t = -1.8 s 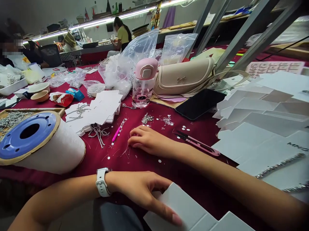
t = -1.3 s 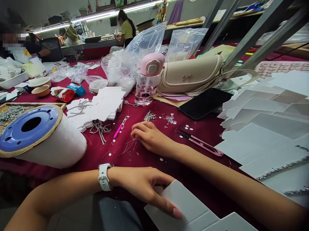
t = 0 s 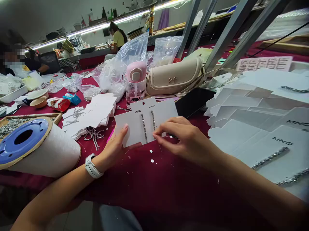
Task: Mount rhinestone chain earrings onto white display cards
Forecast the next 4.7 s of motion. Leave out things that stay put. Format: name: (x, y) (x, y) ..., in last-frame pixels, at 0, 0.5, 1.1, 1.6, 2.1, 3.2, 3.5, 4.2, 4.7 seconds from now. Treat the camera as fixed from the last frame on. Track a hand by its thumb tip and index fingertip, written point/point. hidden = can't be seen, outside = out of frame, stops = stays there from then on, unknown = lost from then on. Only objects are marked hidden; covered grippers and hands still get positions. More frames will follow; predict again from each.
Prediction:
white display card with rhinestone chain earrings: (147, 123) (142, 126) (143, 129) (143, 130) (143, 129) (144, 130) stops
left hand: (129, 125)/(130, 119) (129, 127)/(133, 124) (128, 127)/(135, 125) (129, 128)/(136, 125) (129, 128)/(136, 126) (129, 129)/(138, 127) stops
right hand: (156, 134)/(158, 139) (155, 132)/(154, 135) (155, 133)/(153, 137) (154, 135)/(153, 139) (154, 136)/(152, 139) (151, 137)/(151, 139) (155, 137)/(154, 140) stops

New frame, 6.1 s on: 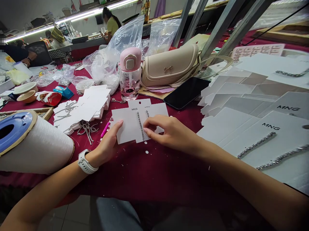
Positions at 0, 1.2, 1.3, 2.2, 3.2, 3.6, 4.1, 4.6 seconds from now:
white display card with rhinestone chain earrings: (141, 121) (146, 114) stops
right hand: (146, 130)/(146, 133) (155, 124)/(145, 123) (153, 123)/(143, 122) (148, 122)/(141, 123) (148, 123)/(141, 125) (148, 124)/(142, 126) (146, 123)/(142, 122) (157, 110)/(152, 102)

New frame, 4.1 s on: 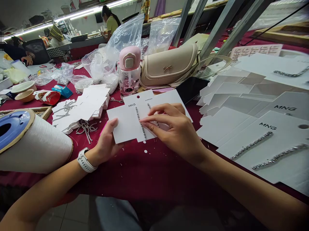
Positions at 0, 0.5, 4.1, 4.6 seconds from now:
white display card with rhinestone chain earrings: (144, 116) (146, 116) (151, 132) (151, 132)
right hand: (144, 123)/(141, 122) (156, 110)/(151, 102) (158, 111)/(160, 107) (158, 110)/(160, 106)

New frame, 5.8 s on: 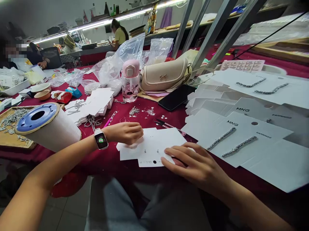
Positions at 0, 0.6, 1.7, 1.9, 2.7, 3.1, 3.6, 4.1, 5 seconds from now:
white display card with rhinestone chain earrings: (151, 146) (141, 136) (144, 144) (144, 146) (138, 144) stops
left hand: (141, 137)/(141, 135) (132, 125)/(134, 124) (138, 134)/(137, 133) (137, 136)/(138, 135) (134, 134)/(135, 134) (132, 129)/(137, 123) (135, 136)/(133, 135) stops
right hand: (177, 156)/(164, 162) (150, 156)/(140, 134) (159, 157)/(147, 154) (151, 152)/(146, 144) (135, 136)/(134, 138) (134, 134)/(134, 137) (133, 133)/(134, 136) (134, 132)/(135, 136) (137, 122)/(136, 125)

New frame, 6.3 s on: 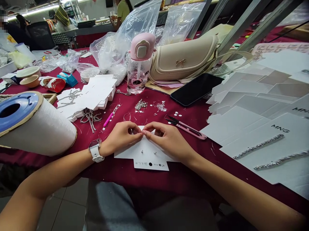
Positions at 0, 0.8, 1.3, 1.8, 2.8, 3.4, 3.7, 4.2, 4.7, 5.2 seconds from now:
left hand: (142, 134)/(140, 134) (142, 133)/(139, 133) (143, 132)/(137, 134) (144, 132)/(137, 134) (140, 131)/(139, 133) (138, 132)/(136, 135) (135, 135)/(133, 136) (140, 131)/(138, 132) (143, 134)/(146, 128) (142, 133)/(142, 123)
right hand: (143, 132)/(142, 133) (145, 131)/(143, 131) (141, 135)/(139, 133) (141, 135)/(138, 134) (139, 135)/(139, 135) (144, 133)/(144, 136) (147, 136)/(147, 138) (147, 134)/(146, 136) (145, 131)/(142, 132) (145, 131)/(141, 131)

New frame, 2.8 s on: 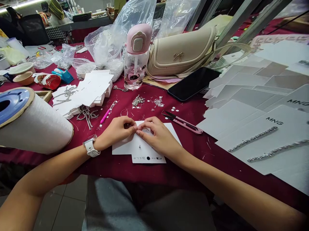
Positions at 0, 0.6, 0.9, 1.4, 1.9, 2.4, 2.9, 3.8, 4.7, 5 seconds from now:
left hand: (137, 127)/(136, 129) (135, 128)/(133, 131) (132, 131)/(130, 132) (137, 127)/(134, 128) (140, 130)/(143, 124) (139, 129)/(139, 119) (137, 130)/(140, 122) (136, 129)/(138, 120) (137, 129)/(140, 123) (136, 128)/(137, 123)
right hand: (136, 131)/(136, 130) (140, 129)/(141, 131) (144, 132)/(144, 133) (143, 130)/(143, 132) (142, 126)/(139, 128) (141, 127)/(138, 127) (142, 127)/(138, 127) (139, 129)/(136, 129) (137, 131)/(135, 130) (136, 130)/(135, 130)

